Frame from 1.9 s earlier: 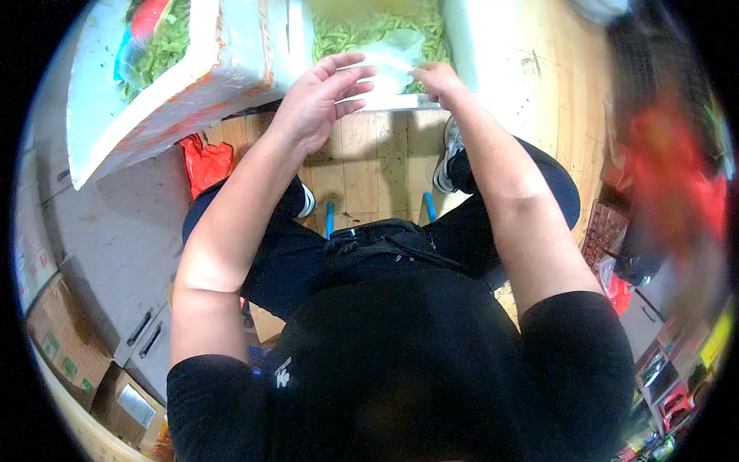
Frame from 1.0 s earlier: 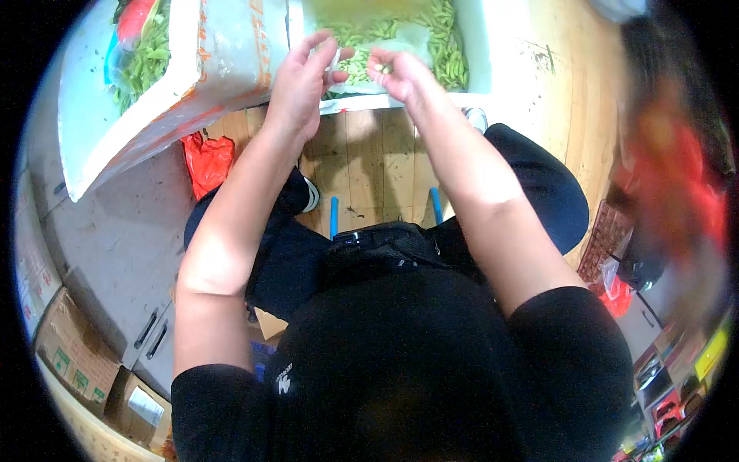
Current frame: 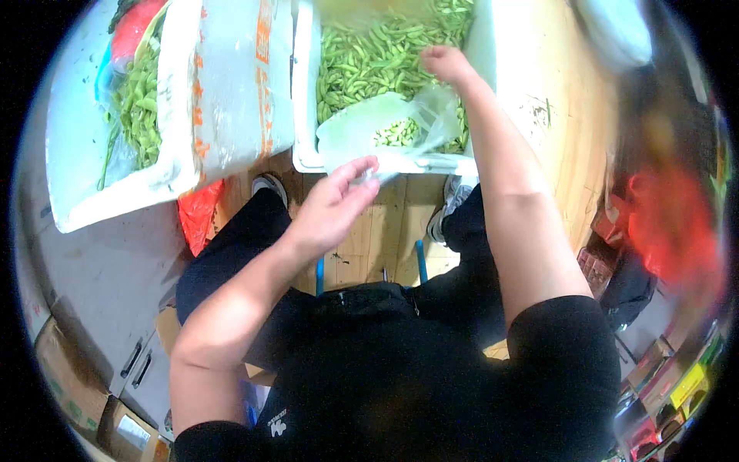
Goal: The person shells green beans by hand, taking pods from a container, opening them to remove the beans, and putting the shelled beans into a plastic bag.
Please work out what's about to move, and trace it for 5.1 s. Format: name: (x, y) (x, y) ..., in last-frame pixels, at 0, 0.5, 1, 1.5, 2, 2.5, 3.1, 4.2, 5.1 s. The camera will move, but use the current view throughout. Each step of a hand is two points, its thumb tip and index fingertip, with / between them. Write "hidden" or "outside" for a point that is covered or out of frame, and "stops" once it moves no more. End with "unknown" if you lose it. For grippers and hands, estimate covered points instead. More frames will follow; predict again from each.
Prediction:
translucent plastic bag: (387, 133) (367, 118) (376, 127) (361, 123) (374, 140) (380, 214) stops
handful of green bean pods: hidden hidden hidden hidden (431, 63) (420, 74) (349, 139) (361, 162) (359, 192)
green bean pod: hidden hidden hidden hidden hidden hidden (391, 102) (406, 127) (399, 158)
left hand: (375, 180)/(378, 164) (369, 181)/(371, 162) (367, 188)/(374, 172) (367, 185)/(372, 171) (359, 181)/(356, 163) (349, 93)/(388, 100) (326, 92)/(379, 88) (392, 138)/(393, 117) (397, 166)/(398, 168)
right hand: (421, 61)/(421, 57) (389, 61)/(386, 43) (414, 88)/(407, 83) (386, 74)/(386, 60) (418, 68)/(420, 62) (409, 68)/(408, 48) (417, 117)/(403, 91) (438, 136)/(428, 116) (410, 181)/(417, 163)

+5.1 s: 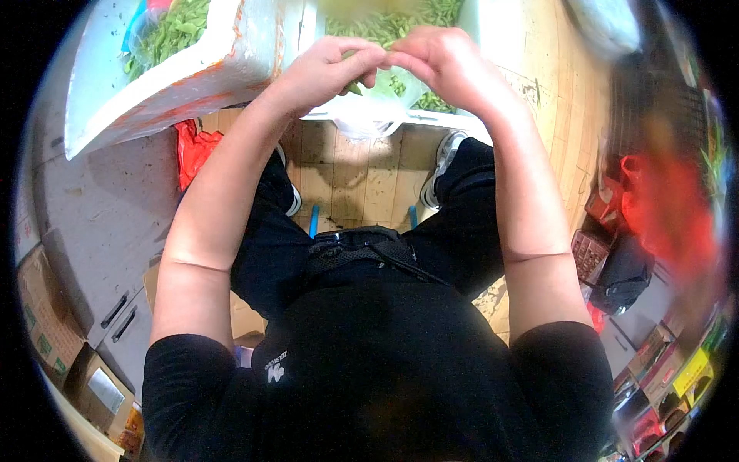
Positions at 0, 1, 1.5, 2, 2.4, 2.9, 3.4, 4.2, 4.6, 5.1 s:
handful of green bean pods: (352, 83) (350, 67) (334, 63) (341, 51) (337, 55) (336, 60) (336, 80) (326, 91) (320, 96) (236, 53)
green bean pod: (385, 53) (393, 22) (371, 26) (381, 27) (374, 32) (375, 39) (373, 40) (367, 58) (360, 47) (238, 14)
left hand: (382, 56)/(385, 70) (374, 32)/(385, 24) (369, 33)/(368, 28) (381, 50)/(377, 30) (380, 52)/(372, 40) (377, 57)/(377, 47) (369, 48)/(372, 51) (368, 71)/(368, 72) (356, 60)/(361, 69) (205, 9)/(226, 8)
right hand: (392, 63)/(399, 58) (410, 7)/(394, 7) (379, 37)/(366, 16) (390, 32)/(376, 19) (381, 37)/(373, 23) (388, 33)/(372, 27) (392, 31)/(374, 21) (370, 57)/(357, 42) (396, 18)/(380, 10) (401, 30)/(386, 19)

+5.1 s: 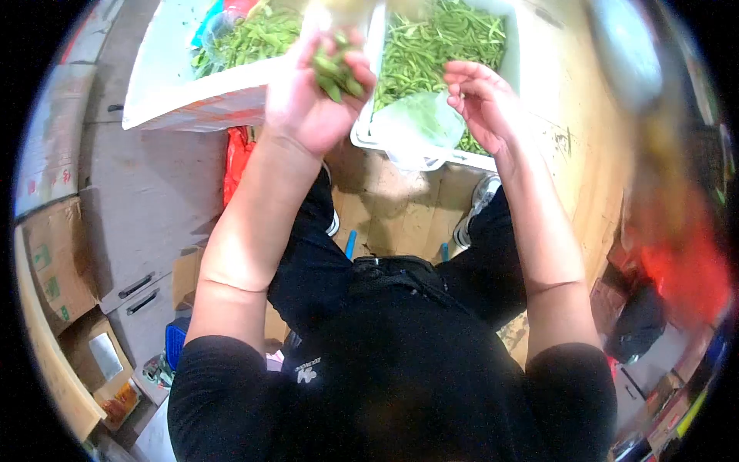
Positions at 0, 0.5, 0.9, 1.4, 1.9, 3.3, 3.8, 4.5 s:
handful of green bean pods: (336, 73) (403, 117) (407, 108) (408, 110) (404, 96) (398, 124) (388, 129) (388, 118)
green bean pod: hidden (428, 86) (442, 80) (441, 75) (439, 84) (443, 96) (432, 89) hidden
left hand: (314, 28)/(334, 32) (418, 78)/(422, 80) (439, 92)/(438, 84) (433, 83)/(438, 80) (438, 98)/(439, 86) (432, 97)/(434, 105) (415, 88)/(421, 102) (383, 78)/(419, 82)
right hand: (460, 77)/(448, 67) (436, 94)/(431, 75) (453, 81)/(445, 74) (453, 79)/(442, 70) (449, 87)/(441, 77) (440, 106)/(429, 86) (449, 77)/(436, 61) (462, 82)/(442, 69)

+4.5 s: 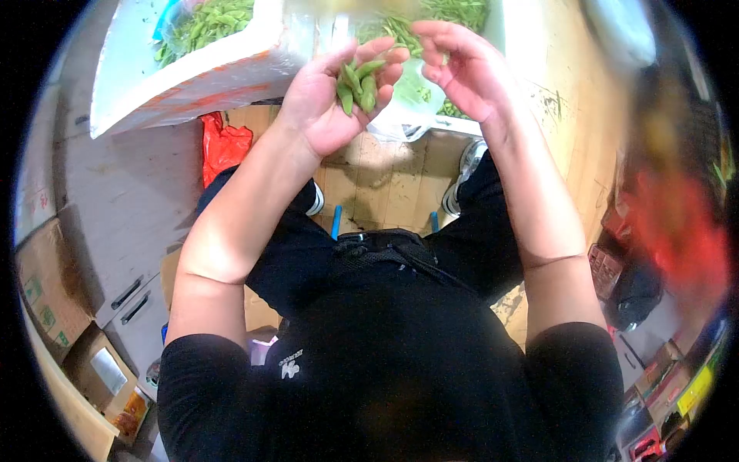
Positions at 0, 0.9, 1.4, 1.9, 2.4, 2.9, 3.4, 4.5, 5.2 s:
handful of green bean pods: (357, 85) (370, 63) (378, 59) (381, 70) (384, 81) (383, 76) (371, 58) (370, 98) (203, 34)
green bean pod: hidden (416, 58) (414, 59) (401, 38) (427, 9) (412, 27) (408, 36) (412, 57) hidden
left hand: (348, 42)/(389, 43) (406, 61)/(407, 60) (411, 60)/(410, 62) (391, 32)/(392, 38) (394, 38)/(397, 44) (412, 44)/(414, 36) (407, 47)/(408, 47) (400, 63)/(402, 70) (181, 2)/outside
right hand: (439, 40)/(415, 27) (428, 62)/(423, 49) (422, 67)/(424, 58) (404, 44)/(410, 35) (444, 10)/(426, 6) (418, 29)/(406, 23) (416, 34)/(399, 30) (413, 63)/(404, 61) (436, 41)/(415, 34)

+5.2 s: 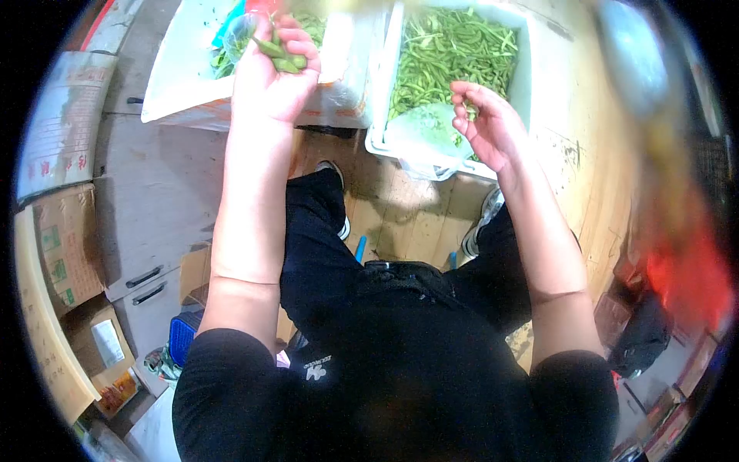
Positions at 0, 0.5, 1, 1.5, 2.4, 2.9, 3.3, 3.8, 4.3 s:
handful of green bean pods: (281, 55) (409, 124) (414, 132) (411, 125) (387, 141) (378, 133) (414, 128) (410, 106) (405, 112)
green bean pod: hidden hidden (431, 117) (445, 97) (418, 120) (398, 100) (435, 91) (442, 92) (434, 97)
left hand: (265, 21)/(289, 8) (405, 84)/(443, 100) (425, 91)/(447, 104) (432, 92)/(436, 94) (415, 111)/(429, 113) (394, 99)/(402, 91) (430, 98)/(435, 93) (442, 105)/(446, 99) (442, 110)/(445, 99)
right hand: (471, 94)/(454, 86) (465, 99)/(453, 84) (448, 116)/(441, 104) (454, 104)/(453, 97) (405, 19)/(406, 8) (395, 45)/(394, 35) (440, 95)/(437, 85) (450, 93)/(442, 89) (444, 94)/(437, 88)

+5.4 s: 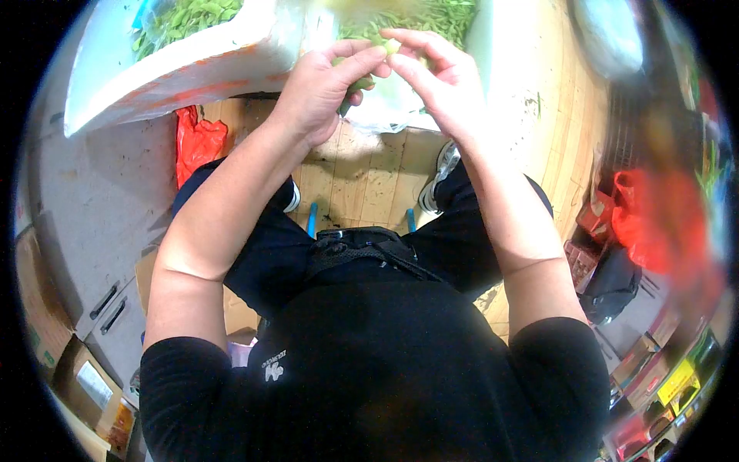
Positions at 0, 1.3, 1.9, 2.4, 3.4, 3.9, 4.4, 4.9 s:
handful of green bean pods: (356, 90) (350, 74) (321, 93) (244, 39) (339, 74) (354, 85) (353, 82) (352, 77)
green bean pod: (390, 47) (388, 57) (353, 29) hidden hidden hidden hidden hidden
green bean pod: hidden hidden hidden hidden (371, 74) (401, 86) (391, 86) (387, 49)
left hand: (379, 53)/(384, 54) (387, 70)/(388, 61) (338, 38)/(346, 27) outside (341, 40)/(366, 41) (388, 87)/(383, 82) (383, 94)/(373, 96) (369, 40)/(381, 58)
right hand: (394, 59)/(386, 41) (394, 62)/(395, 55) (416, 56)/(405, 48) (441, 51)/(421, 35) (386, 89)/(389, 73) (412, 92)/(421, 82) (404, 95)/(407, 85) (394, 58)/(398, 49)

